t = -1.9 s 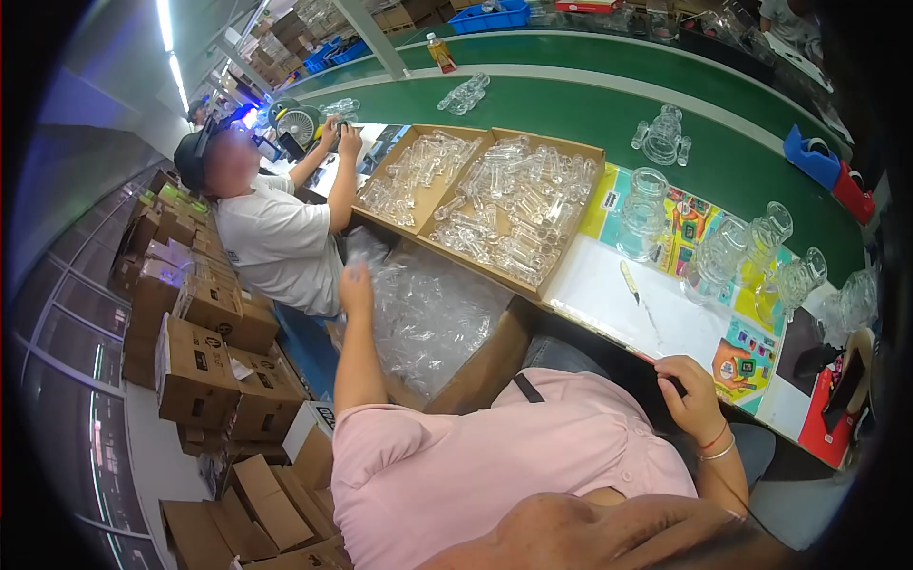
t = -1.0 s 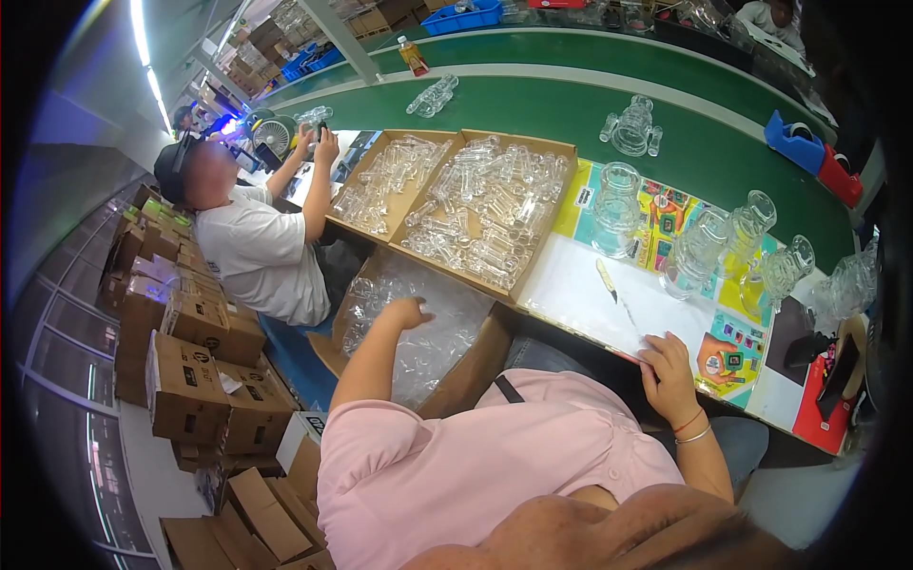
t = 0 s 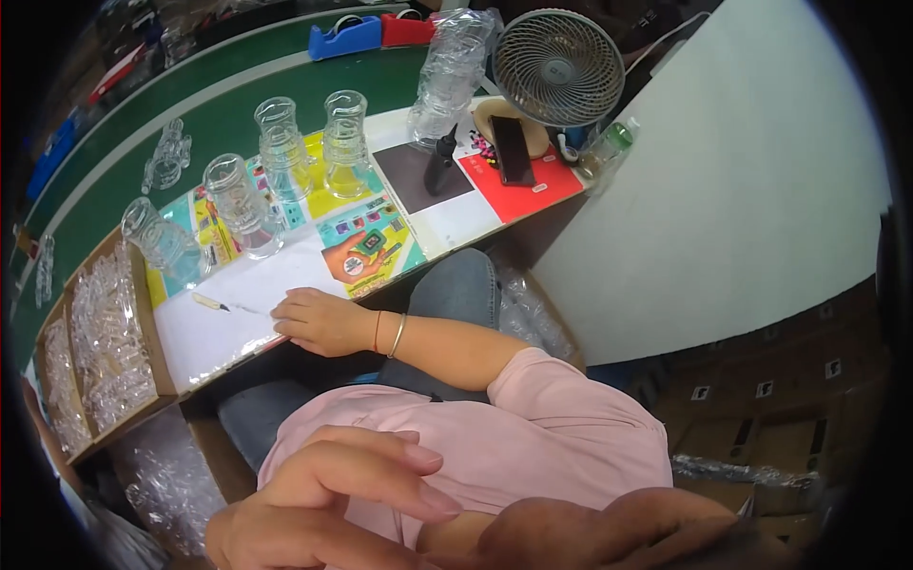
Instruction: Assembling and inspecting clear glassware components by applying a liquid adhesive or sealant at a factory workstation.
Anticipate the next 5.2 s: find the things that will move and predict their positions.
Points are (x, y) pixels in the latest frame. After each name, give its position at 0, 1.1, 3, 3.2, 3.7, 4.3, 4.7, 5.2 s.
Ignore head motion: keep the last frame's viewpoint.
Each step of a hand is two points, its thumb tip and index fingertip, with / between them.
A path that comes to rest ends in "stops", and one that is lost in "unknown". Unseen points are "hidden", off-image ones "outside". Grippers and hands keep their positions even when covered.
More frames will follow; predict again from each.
left hand: outside (428, 516)/(414, 503) (283, 269)/(274, 210) (262, 278)/(239, 228) (213, 310)/(166, 290) (210, 377)/(196, 398) (298, 343)/(311, 329) (308, 339)/(321, 325)
right hand: (298, 342)/(285, 332) (300, 344)/(289, 330) (531, 265)/(530, 254) (544, 263)/(548, 256) (559, 260)/(567, 272) (443, 400)/(497, 415) (479, 389)/(533, 368) (476, 388)/(507, 373)

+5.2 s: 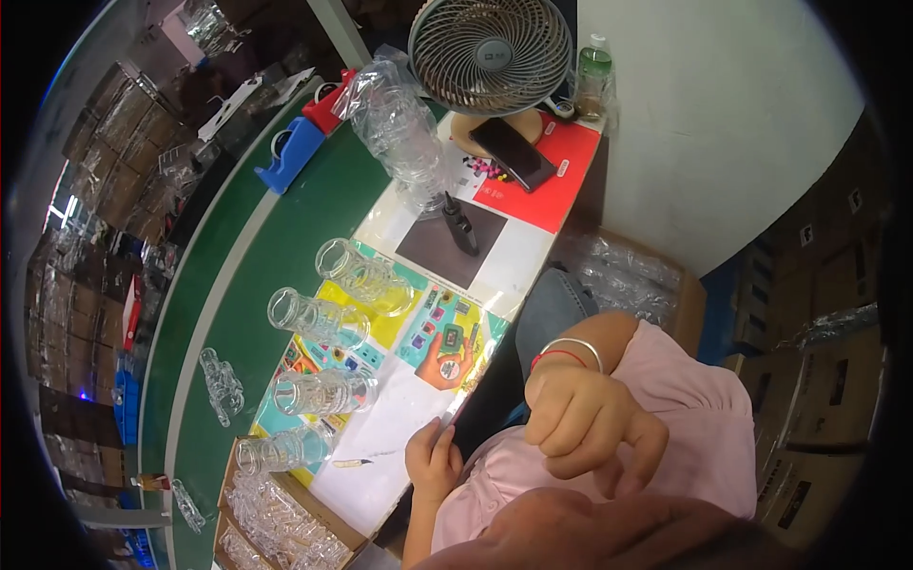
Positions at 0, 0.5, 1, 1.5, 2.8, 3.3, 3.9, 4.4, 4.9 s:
left hand: (447, 442)/(451, 428) (447, 441)/(450, 428) (452, 439)/(447, 438) (452, 438)/(446, 430) (455, 438)/(451, 427) (462, 434)/(458, 429) (316, 515)/(297, 519) (303, 549)/(282, 555) outside
right hand: (595, 493)/(613, 489) (600, 495)/(623, 491) (505, 479)/(501, 459) (471, 442)/(471, 427) (465, 430)/(468, 416) (475, 421)/(470, 414) (464, 382)/(462, 378) (470, 338)/(467, 335) (471, 325)/(472, 322)

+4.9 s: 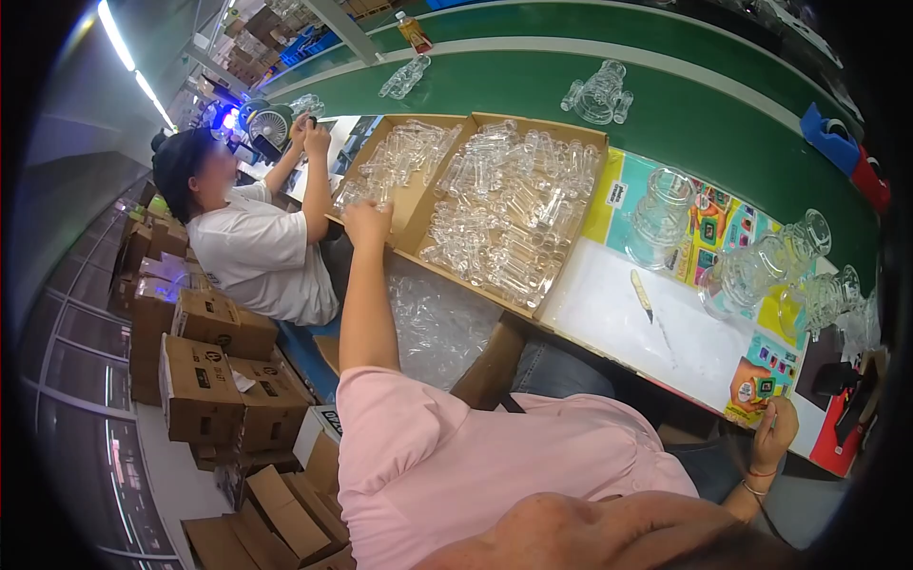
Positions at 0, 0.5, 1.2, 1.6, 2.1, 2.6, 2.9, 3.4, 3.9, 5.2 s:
black glue bottle with nozzle: (835, 379) (835, 379) (835, 379) (835, 379) (829, 371) (774, 451) (731, 439) (780, 422) (853, 422) (835, 424)
small clear glass arm piece: (368, 199) (356, 193) (435, 212) (517, 235) (663, 356) (708, 371) (700, 375) (690, 353) (685, 359) (722, 382)
left hand: (393, 202)/(375, 203) (362, 198)/(362, 201) (355, 196)/(348, 172) (500, 238)/(506, 211) (639, 359)/(643, 326) (679, 382)/(687, 350) (675, 385)/(682, 354) (667, 369)/(670, 338) (663, 369)/(668, 340) (693, 390)/(708, 369)
right hand: (772, 404)/(772, 402) (771, 405)/(770, 404) (780, 422)/(779, 422) (832, 406)/(848, 399) (804, 382)/(835, 357) (737, 486)/(758, 445) (707, 470)/(744, 430) (758, 444)/(797, 421) unknown

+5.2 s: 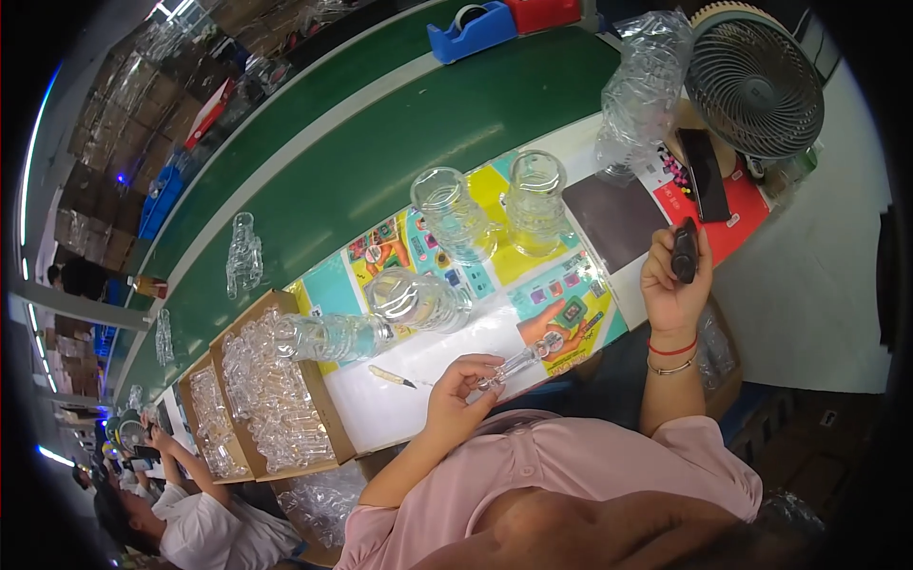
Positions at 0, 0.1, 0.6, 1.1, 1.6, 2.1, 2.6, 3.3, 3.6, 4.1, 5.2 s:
black glue bottle with nozzle: (685, 252) (685, 252) (676, 262) (640, 333) (600, 408) (536, 511) (513, 531) (510, 534) (512, 532) (509, 550) (515, 555)
small clear glass arm piece: (519, 362) (523, 362) (513, 384) (492, 407) (486, 443) (482, 449) (479, 447) (478, 449) (475, 446) (470, 452) (458, 470)
left hand: (500, 393)/(490, 374) (504, 394)/(494, 374) (500, 403)/(492, 383) (486, 426)/(460, 410) (487, 455)/(459, 440) (485, 461)/(458, 445) (485, 464)/(453, 456) (483, 466)/(452, 461) (481, 463)/(449, 455) (477, 457)/(454, 443) (467, 477)/(447, 439)
right hand: (704, 232)/(678, 231) (703, 231)/(676, 230) (692, 236)/(666, 239) (693, 284)/(652, 283) (658, 355)/(614, 322) (591, 487)/(585, 407) (547, 499)/(564, 454) (548, 519)/(568, 442) (545, 501)/(561, 456) (530, 529)/(544, 511) (522, 548)/(543, 548)

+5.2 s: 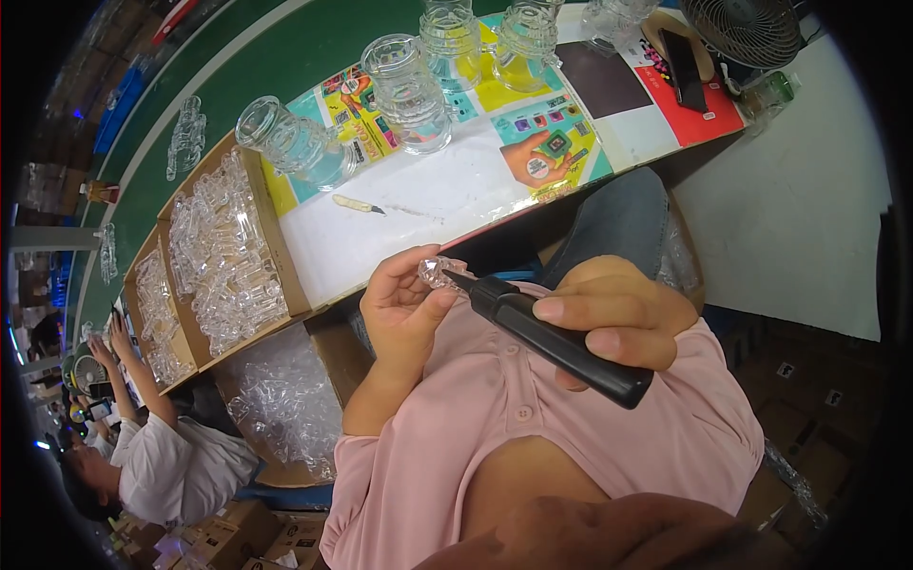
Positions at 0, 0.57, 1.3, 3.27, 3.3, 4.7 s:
black glue bottle with nozzle: (564, 342) (577, 303) (535, 170) (575, 144) (575, 146) (655, 232)
small clear glass arm piece: (447, 274) (452, 271) (452, 262) (326, 222) stops
small clear glass arm piece: hidden hidden hidden (424, 207) (431, 208) (528, 199)
left hand: (454, 296)/(428, 248) (451, 291)/(416, 253) (436, 269)/(408, 236) (375, 234)/(361, 196) (387, 233)/(368, 197) (513, 252)/(489, 213)
right hand: (546, 371)/(593, 339) (569, 347)/(610, 271) (570, 137)/(534, 137) (592, 119)/(570, 124) (596, 118)/(574, 123) (659, 264)/(676, 187)

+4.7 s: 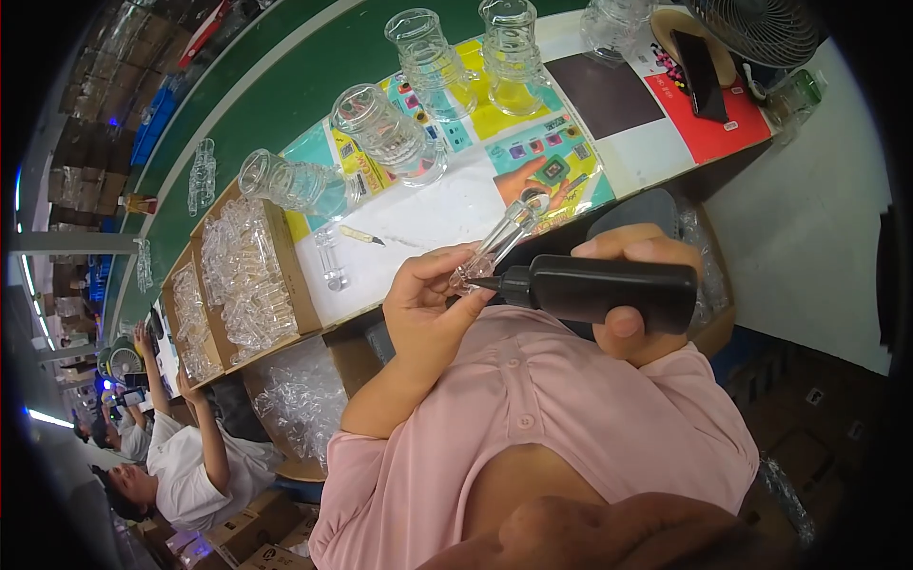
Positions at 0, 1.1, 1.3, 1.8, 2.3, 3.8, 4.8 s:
black glue bottle with nozzle: (605, 291) (588, 298) (580, 310) (567, 341) (566, 354) (552, 181) (638, 66)
small clear glass arm piece: (499, 241) (481, 255) (478, 252) (478, 264) (463, 281) (459, 258) (468, 271)
left hand: (484, 293)/(458, 257) (473, 296)/(457, 263) (472, 295)/(453, 261) (470, 294)/(449, 252) (464, 305)/(445, 258) (462, 288)/(434, 268) (472, 281)/(465, 262)
right hand: (607, 326)/(637, 237) (585, 326)/(613, 255) (572, 349)/(613, 275) (554, 381)/(602, 327) (549, 386)/(606, 356) (578, 149)/(550, 154) (645, 69)/(626, 59)

